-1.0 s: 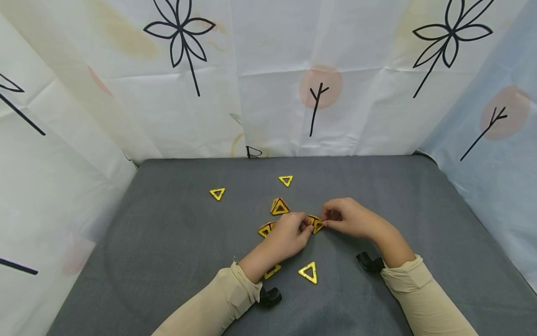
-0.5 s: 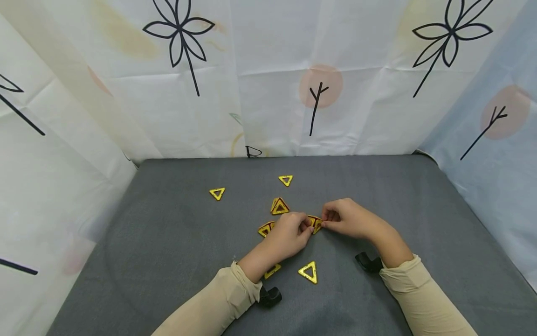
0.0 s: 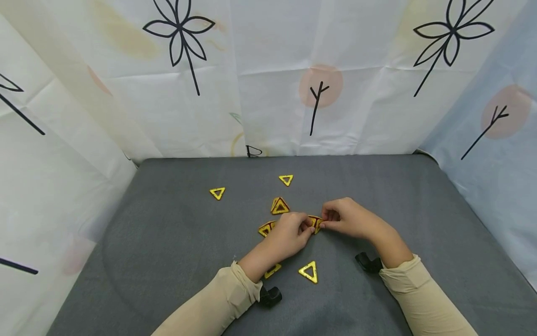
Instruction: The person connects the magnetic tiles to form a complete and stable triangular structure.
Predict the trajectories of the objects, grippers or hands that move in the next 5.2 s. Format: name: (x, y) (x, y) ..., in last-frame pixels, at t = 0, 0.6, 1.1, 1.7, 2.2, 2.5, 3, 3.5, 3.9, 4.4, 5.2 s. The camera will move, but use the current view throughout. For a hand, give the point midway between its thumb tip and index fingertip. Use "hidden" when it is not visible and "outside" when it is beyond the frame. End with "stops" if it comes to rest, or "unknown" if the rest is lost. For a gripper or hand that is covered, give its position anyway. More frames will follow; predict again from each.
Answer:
left hand: (314, 230) (314, 229) (314, 230) (314, 228) (312, 227) (312, 225) (312, 223) (309, 225) (284, 245) (265, 262) (264, 267)
right hand: (321, 226) (321, 226) (320, 223) (318, 224) (318, 225) (317, 226) (318, 226) (316, 228) (303, 248) (296, 277) (310, 274)

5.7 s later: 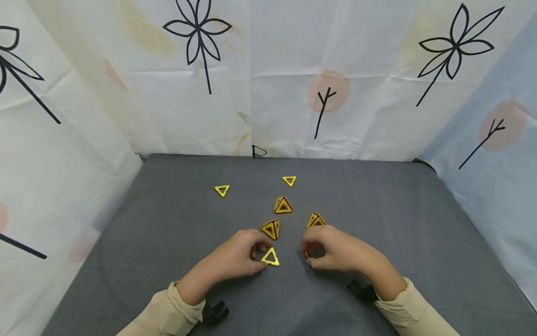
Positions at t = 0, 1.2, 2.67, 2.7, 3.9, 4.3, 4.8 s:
yellow triangular magnetic tile: (270, 258) (288, 258) stops
yellow triangular magnetic tile: (306, 254) (295, 253) stops
yellow triangular magnetic tile: (222, 189) (222, 189) (222, 189) (222, 189) (222, 190) (227, 196) (252, 233)
left hand: (269, 260) (285, 261) (255, 227) (252, 225) (223, 191) (228, 199) (253, 237)
right hand: (305, 260) (294, 256) (293, 260) stops

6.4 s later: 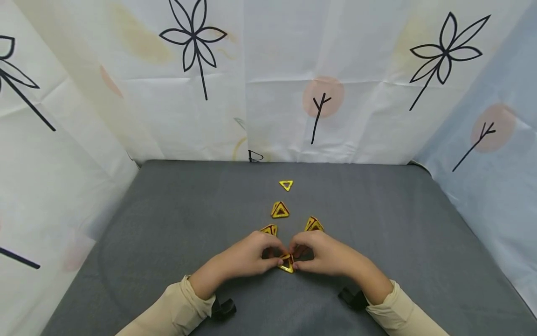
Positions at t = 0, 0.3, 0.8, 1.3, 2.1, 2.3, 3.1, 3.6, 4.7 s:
yellow triangular magnetic tile: (286, 185) (286, 185) (286, 185) (286, 185) (286, 185) (286, 185) (286, 185) (284, 184) (298, 185)
right hand: (289, 263) (289, 263) (289, 264) (289, 264) (290, 260) (295, 246) (289, 183) (283, 186) (298, 187)

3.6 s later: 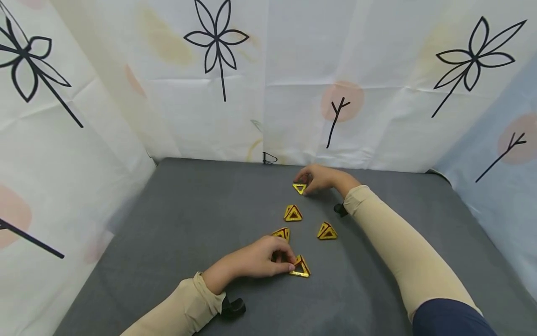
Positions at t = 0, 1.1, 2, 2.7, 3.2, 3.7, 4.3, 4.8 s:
yellow triangular magnetic tile: (300, 188) (315, 189) (321, 241) (309, 262) (305, 265) stops
right hand: (297, 189) (313, 191) (317, 242) (304, 266) stops

